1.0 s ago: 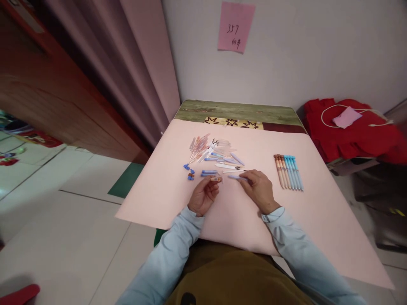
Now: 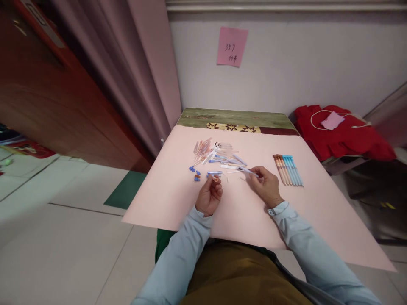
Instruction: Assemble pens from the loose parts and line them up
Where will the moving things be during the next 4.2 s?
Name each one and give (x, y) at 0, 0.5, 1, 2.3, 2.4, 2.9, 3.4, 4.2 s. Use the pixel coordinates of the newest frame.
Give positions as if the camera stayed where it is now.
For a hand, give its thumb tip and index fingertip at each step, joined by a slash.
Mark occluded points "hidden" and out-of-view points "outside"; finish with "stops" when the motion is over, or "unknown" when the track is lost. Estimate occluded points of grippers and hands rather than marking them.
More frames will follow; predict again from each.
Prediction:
light blue pen barrel: (250, 172) (243, 172) (256, 166) (245, 168) (249, 166) (250, 180) stops
white ink refill: (237, 172) (237, 172) (237, 172) (228, 181) stops
left hand: (212, 175)/(216, 177) (211, 176)/(214, 177) (214, 176)/(217, 176) (208, 176)/(213, 175) (206, 176)/(210, 173) (204, 176)/(209, 171) stops
right hand: (251, 175)/(250, 172) (248, 175)/(246, 173) (256, 171)/(255, 165) (241, 170)/(239, 170) (252, 166)/(247, 171) (253, 182)/(254, 185) (251, 181)/(248, 183) (253, 186)/(249, 185)

